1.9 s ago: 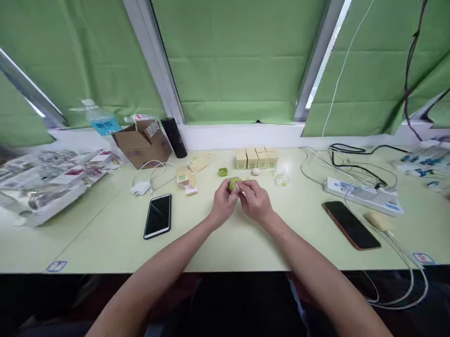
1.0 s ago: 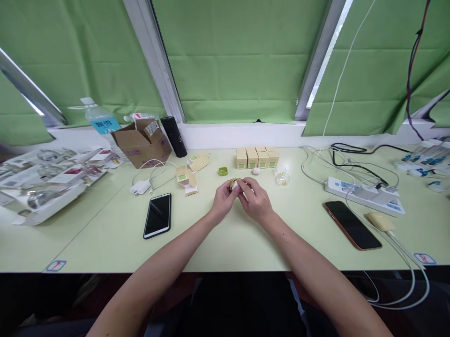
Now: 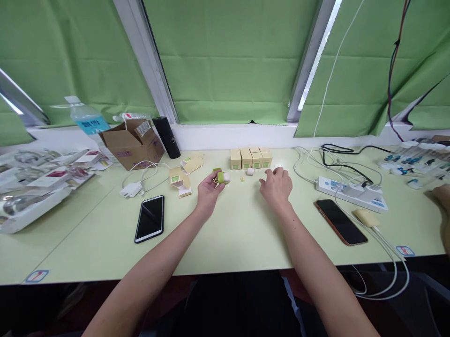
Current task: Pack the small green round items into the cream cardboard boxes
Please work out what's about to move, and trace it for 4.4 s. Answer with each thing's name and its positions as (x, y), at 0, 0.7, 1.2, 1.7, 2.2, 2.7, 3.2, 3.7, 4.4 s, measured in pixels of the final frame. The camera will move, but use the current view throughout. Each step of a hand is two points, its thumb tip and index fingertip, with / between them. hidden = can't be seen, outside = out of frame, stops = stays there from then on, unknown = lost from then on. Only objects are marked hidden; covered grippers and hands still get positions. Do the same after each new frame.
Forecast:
green cap with white insert: (222, 177) (224, 178) (226, 178) (233, 184) (235, 183) (238, 186) (234, 184) (235, 185) (242, 188)
clear plastic container base: (273, 176) (271, 177) (243, 186) (240, 187) (238, 187) (239, 188) (234, 188) (235, 189) (243, 192)
left hand: (226, 184)/(220, 171) (227, 185)/(222, 172) (228, 185)/(225, 172) (233, 190)/(232, 176) (232, 187)/(228, 175) (234, 190)/(231, 186) (235, 188)/(230, 182) (237, 191)/(232, 183) (191, 179)/(175, 169)
right hand: (262, 178)/(264, 175) (269, 183)/(271, 179) (238, 191)/(240, 180) (234, 192)/(234, 181) (233, 190)/(237, 180) (233, 191)/(237, 181) (234, 188)/(235, 180) (233, 191)/(238, 183) (243, 196)/(245, 182)

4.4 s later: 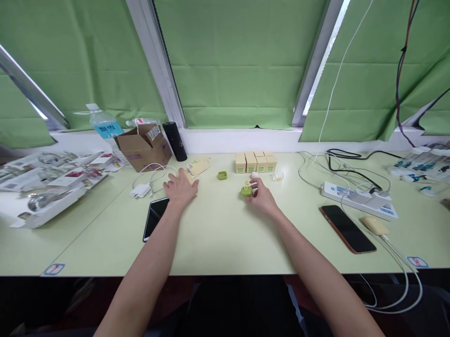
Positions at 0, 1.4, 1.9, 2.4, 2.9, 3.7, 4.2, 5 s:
cream cardboard box: (186, 177) (238, 183) (238, 183) (238, 184) (238, 184) (238, 183) (235, 182) (235, 179)
left hand: (197, 181)/(181, 171) (231, 189)/(230, 174) (234, 191)/(235, 180) (235, 190)/(236, 181) (234, 191)/(236, 180) (237, 195)/(234, 176) (233, 190)/(230, 180) (233, 186)/(232, 182)
right hand: (247, 199)/(249, 185) (246, 193)/(242, 179) (244, 192)/(243, 181) (242, 191)/(242, 181) (242, 190)/(242, 181) (242, 190)/(242, 179) (237, 196)/(239, 182) (239, 192)/(238, 183)

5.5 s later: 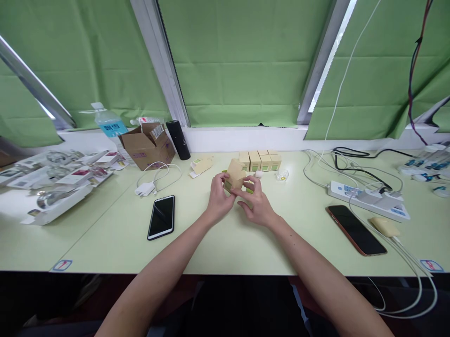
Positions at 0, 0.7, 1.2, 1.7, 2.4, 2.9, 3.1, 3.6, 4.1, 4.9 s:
green cap with white insert: hidden (252, 190) (259, 176) (250, 184) (244, 189) (243, 191) (243, 194) (245, 194) hidden hidden
clear plastic container base: hidden (252, 195) (254, 179) (248, 187) hidden hidden hidden hidden hidden hidden
cream cardboard box: (235, 177) (233, 189) (238, 189) (243, 194) (244, 193) (244, 195) (244, 195) (245, 194) (245, 197) (244, 198)
left hand: (236, 189)/(228, 177) (229, 194)/(227, 173) (236, 193)/(233, 179) (242, 199)/(240, 190) (243, 198)/(237, 188) (244, 200)/(238, 188) (244, 200)/(238, 188) (244, 200)/(240, 186) (241, 192)/(237, 182) (238, 195)/(239, 190)
right hand: (241, 201)/(231, 191) (254, 197)/(253, 191) (254, 183)/(258, 173) (248, 192)/(247, 177) (248, 197)/(240, 184) (248, 188)/(243, 189) (247, 190)/(243, 193) (256, 183)/(253, 181) (247, 191)/(250, 182) (249, 193)/(248, 193)

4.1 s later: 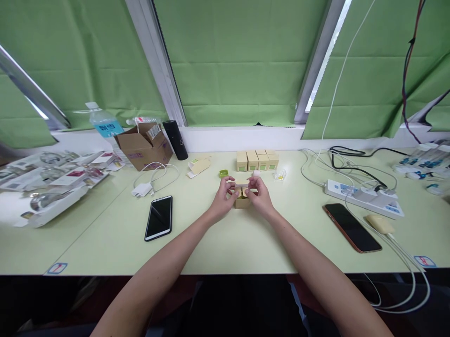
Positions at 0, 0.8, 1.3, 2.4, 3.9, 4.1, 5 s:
cream cardboard box: (243, 197) (241, 198) (241, 198) (240, 191) (226, 156) (228, 158) (232, 158)
left hand: (239, 191)/(235, 181) (236, 194)/(237, 190) (235, 196)/(237, 198) (223, 192)/(229, 189) (225, 161)/(223, 149) (226, 164)/(225, 151) (218, 174)/(216, 163)
right hand: (245, 190)/(248, 182) (247, 193)/(246, 192) (248, 197)/(246, 201) (258, 180)/(255, 184) (250, 193)/(247, 195) stops

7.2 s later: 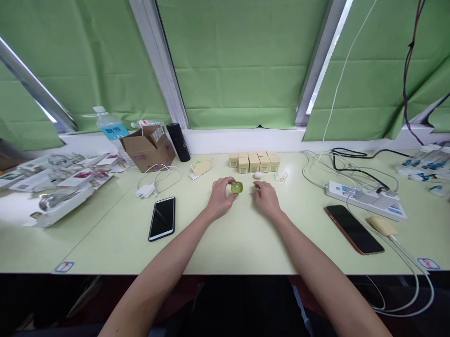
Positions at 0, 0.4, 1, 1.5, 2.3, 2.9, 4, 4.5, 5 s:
small gold ring pin: (254, 183) (257, 186) (247, 187) (238, 192) hidden hidden (235, 188) hidden hidden
left hand: (235, 194)/(235, 184) (237, 195)/(237, 184) (242, 195)/(243, 182) (242, 196)/(248, 185) (242, 197)/(248, 188) (242, 195)/(247, 187) (238, 183)/(236, 188) (238, 187)/(244, 185) (237, 189)/(242, 185)
right hand: (256, 191)/(252, 184) (256, 185)/(256, 184) (251, 188)/(248, 187) (251, 193)/(242, 193) (250, 193)/(241, 196) (248, 194)/(239, 194) (244, 195)/(245, 184) (244, 193)/(242, 185) (246, 193)/(238, 190)

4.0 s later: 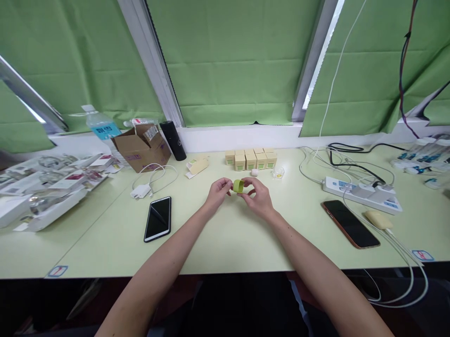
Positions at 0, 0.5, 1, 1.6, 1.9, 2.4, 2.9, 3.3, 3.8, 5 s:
green plastic cap: (238, 186) (237, 186) (237, 186) (237, 185) (237, 185) (229, 178) (231, 181) (231, 182) (231, 180) (237, 185)
small gold ring pin: (231, 186) hidden hidden hidden hidden hidden hidden hidden (225, 179) (231, 185)
small white insert: (255, 172) (255, 172) (255, 172) (255, 172) (255, 172) (255, 172) (254, 171) (264, 172) (246, 178) (245, 187)
left hand: (234, 181)/(232, 186) (234, 185)/(241, 183) (233, 187)/(238, 183) (234, 186)/(239, 182) (233, 185)/(238, 180) (226, 179)/(230, 176) (228, 180)/(232, 177) (228, 181)/(233, 178) (230, 180)/(230, 176) (240, 185)/(238, 181)
right hand: (240, 192)/(241, 181) (240, 191)/(238, 182) (243, 191)/(234, 188) (243, 191)/(234, 189) (242, 191)/(236, 184) (260, 180)/(260, 170) (254, 175)/(252, 171) (262, 171)/(265, 171) (245, 180)/(246, 177) (242, 185)/(240, 187)

